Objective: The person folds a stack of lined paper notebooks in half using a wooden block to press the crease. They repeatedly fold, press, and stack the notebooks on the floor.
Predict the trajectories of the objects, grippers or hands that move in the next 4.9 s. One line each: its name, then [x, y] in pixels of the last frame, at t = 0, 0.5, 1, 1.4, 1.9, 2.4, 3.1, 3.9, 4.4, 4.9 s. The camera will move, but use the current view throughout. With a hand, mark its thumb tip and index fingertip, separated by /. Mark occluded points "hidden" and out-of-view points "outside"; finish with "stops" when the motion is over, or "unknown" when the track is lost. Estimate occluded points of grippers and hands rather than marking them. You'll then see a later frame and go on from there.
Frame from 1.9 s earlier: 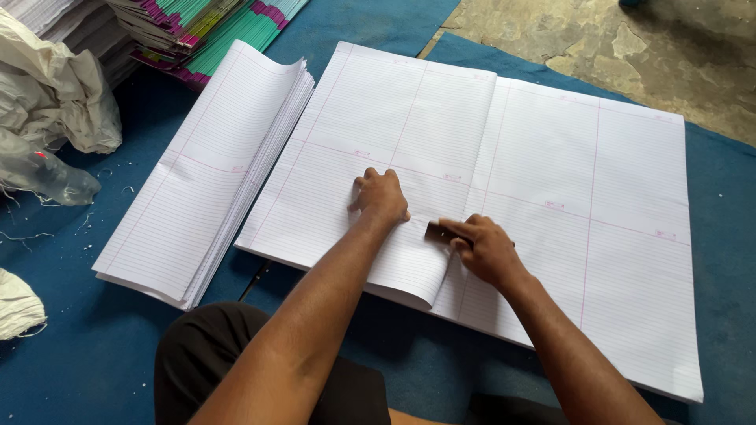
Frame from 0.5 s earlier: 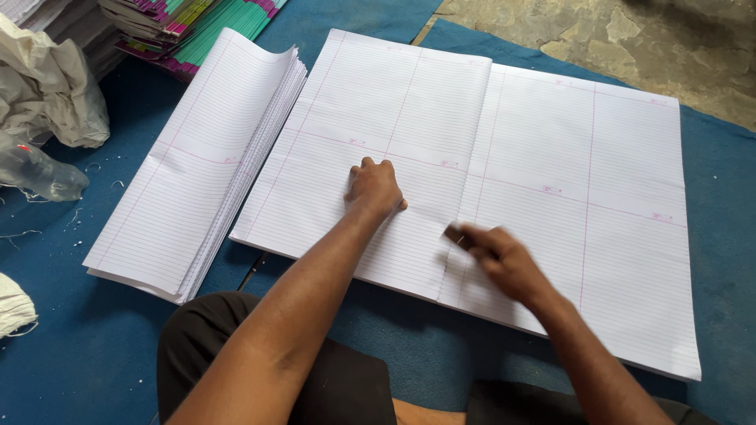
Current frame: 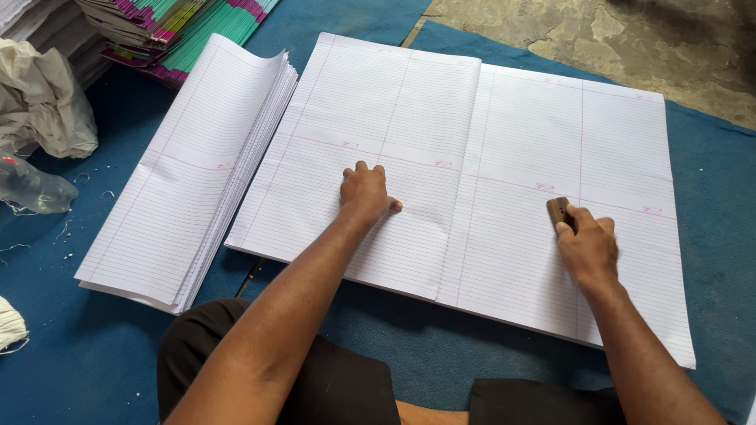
dark wooden block: [565, 224] [574, 243] stops
folded bundle of lined paper: [366, 156] [367, 151] [370, 154] [383, 158] [440, 172] [447, 170] [421, 165] [396, 156] [389, 155] [389, 155]
left hand: [403, 209]/[376, 182] [405, 207]/[373, 186] [392, 196]/[371, 181] [357, 170]/[348, 162] [337, 176]/[325, 165] [342, 174]/[341, 166] [343, 168]/[343, 166] [356, 175]/[341, 169] [348, 176]/[339, 168] [341, 171]/[339, 166]
right hand: [561, 228]/[573, 213] [500, 198]/[511, 190] [454, 173]/[461, 186] [469, 172]/[466, 188] [528, 188]/[525, 203] [500, 164]/[510, 171] [443, 187]/[469, 157] [402, 179]/[422, 142] stops

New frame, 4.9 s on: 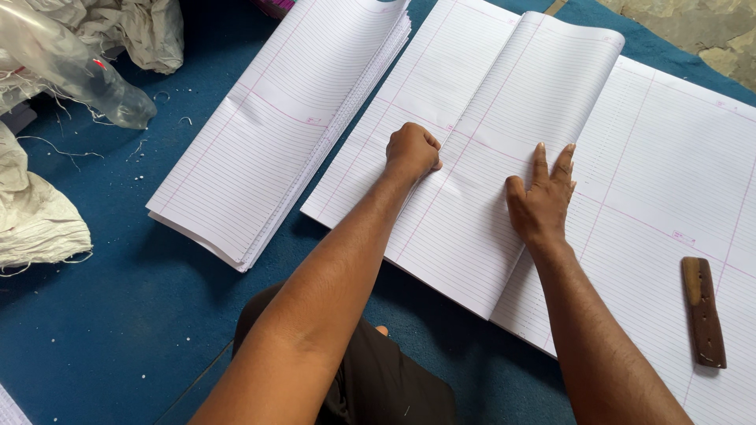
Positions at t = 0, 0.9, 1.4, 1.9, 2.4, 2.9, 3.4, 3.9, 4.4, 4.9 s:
dark wooden block: [703, 312] [703, 312] [703, 312] [703, 312] [701, 313] [606, 229] [524, 240] [530, 226] [556, 154] [585, 96]
folded bundle of lined paper: [500, 153] [502, 155] [509, 158] [513, 164] [508, 162] [513, 162] [511, 161] [509, 163] [501, 160] [499, 166]
left hand: [438, 158]/[437, 151] [445, 151]/[456, 140] [468, 200]/[489, 164] [473, 216]/[502, 158] [473, 216]/[508, 153] [475, 215]/[510, 154] [476, 216]/[507, 155] [471, 215]/[505, 155] [469, 211]/[506, 152] [465, 211]/[503, 153]
right hand: [515, 181]/[544, 145] [505, 182]/[539, 151] [535, 173]/[551, 152] [650, 261]/[680, 240] [676, 305]/[699, 298] [596, 238]/[593, 228] [515, 254]/[510, 223] [524, 243]/[522, 212] [551, 172]/[553, 146] [578, 116]/[586, 90]

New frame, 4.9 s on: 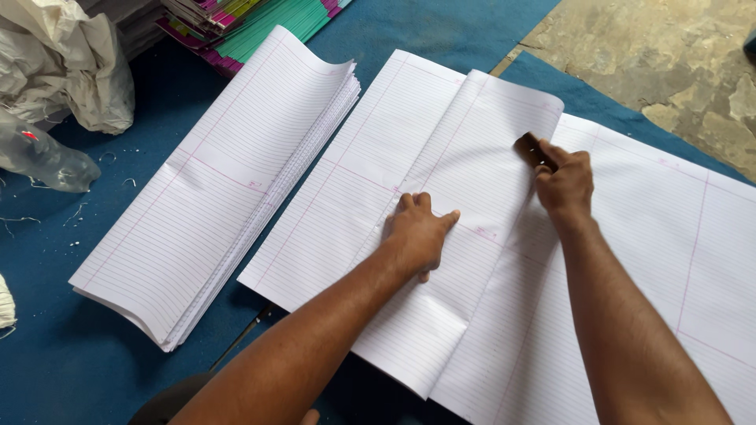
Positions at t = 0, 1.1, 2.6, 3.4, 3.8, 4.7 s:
dark wooden block: [537, 156] [559, 114] [505, 280] [455, 407] [456, 420] outside
left hand: [418, 276]/[458, 212] [420, 274]/[454, 217] [425, 273]/[433, 202] [426, 271]/[431, 207] [421, 261]/[425, 231] [490, 298]/[482, 250]
right hand: [538, 168]/[544, 142] [559, 132]/[570, 108] [501, 278]/[498, 249] [458, 395]/[439, 365] [459, 402]/[435, 374] [742, 414]/outside

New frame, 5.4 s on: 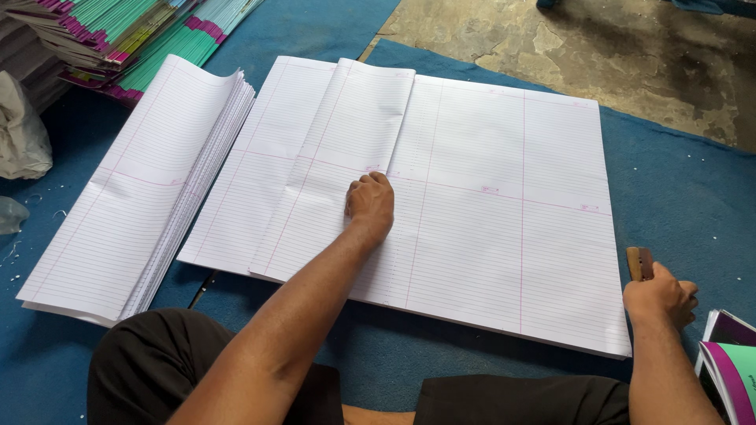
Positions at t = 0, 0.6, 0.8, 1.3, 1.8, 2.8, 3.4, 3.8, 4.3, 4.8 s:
dark wooden block: [641, 270] [650, 288] stops
folded bundle of lined paper: [343, 166] [360, 170] [378, 163] [398, 161] [379, 176] [296, 152] [149, 169] [144, 192] [149, 193] [152, 192]
left hand: [380, 209]/[368, 172] [383, 183]/[381, 173] [397, 163]/[392, 156] [372, 139]/[380, 141] [340, 177]/[340, 179] [267, 142]/[253, 124] [107, 161]/[99, 148] [100, 189]/[91, 174] [107, 192]/[92, 176] [106, 192]/[98, 199]
right hand: [636, 289]/[654, 267] [556, 222]/[564, 201] [494, 205]/[504, 194] [441, 185]/[430, 204] [404, 207]/[414, 220] [308, 179]/[317, 186] [135, 209]/[161, 206] [127, 230]/[151, 229] [131, 239]/[169, 234] [119, 243]/[193, 220]

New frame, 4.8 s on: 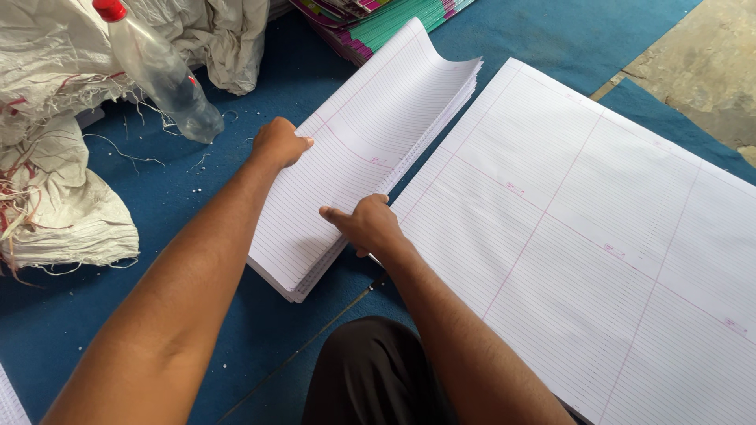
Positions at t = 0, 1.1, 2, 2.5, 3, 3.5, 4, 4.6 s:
batch of large lined sheets: [593, 246] [593, 246] [593, 246] [593, 246] outside outside [755, 324] [711, 300]
left hand: [310, 141]/[296, 143] [515, 267]/[516, 239] [682, 381]/[684, 371] outside outside outside outside outside
right hand: [324, 208]/[385, 206] [550, 284]/[555, 270] outside outside outside outside outside outside

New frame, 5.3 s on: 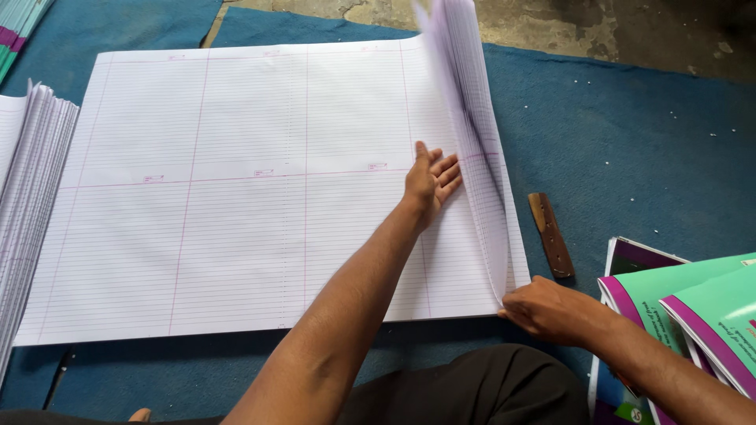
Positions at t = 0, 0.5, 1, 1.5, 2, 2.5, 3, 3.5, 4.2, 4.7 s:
left hand: [417, 143]/[440, 152] [474, 156]/[446, 144] [471, 157]/[446, 143] [473, 160]/[476, 147] [482, 166]/[472, 154] [473, 177]/[454, 137] [484, 166]/[473, 159] [485, 169]/[474, 157] [471, 181]/[478, 158] [488, 169]/[477, 158]

